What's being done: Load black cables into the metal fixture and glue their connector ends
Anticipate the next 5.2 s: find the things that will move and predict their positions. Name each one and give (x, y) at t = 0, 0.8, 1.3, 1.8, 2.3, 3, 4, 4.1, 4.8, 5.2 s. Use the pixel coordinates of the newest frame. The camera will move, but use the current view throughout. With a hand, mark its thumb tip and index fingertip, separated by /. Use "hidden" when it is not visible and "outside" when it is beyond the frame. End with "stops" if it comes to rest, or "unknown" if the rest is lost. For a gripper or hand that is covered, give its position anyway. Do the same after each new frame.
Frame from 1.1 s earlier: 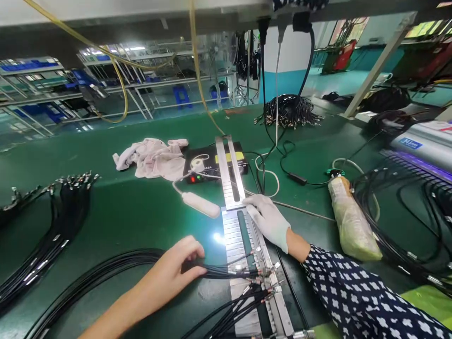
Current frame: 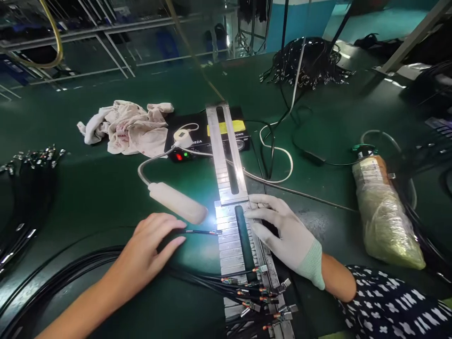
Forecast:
black cable with metal connector: (129, 227) (126, 235) (132, 237) (154, 222) (151, 225) stops
black cable with metal connector: hidden hidden hidden hidden hidden (142, 244) (157, 237) (155, 237) (149, 240) (149, 240)
left hand: (183, 239)/(186, 228) (199, 243)/(197, 247) (209, 247)/(215, 247) (217, 221)/(227, 219) (206, 230)/(224, 220) (199, 253)/(203, 253) (210, 231)/(224, 227) (202, 232)/(223, 225) (210, 274)/(213, 277) (212, 237)/(211, 243)
right hand: (256, 225)/(245, 219) (241, 258)/(228, 249) (270, 219)/(264, 197) (266, 220)/(259, 195) (265, 220)/(256, 200) (269, 223)/(260, 206) (269, 223)/(259, 208) (269, 222)/(259, 208) (273, 232)/(262, 220) (273, 231)/(262, 219)

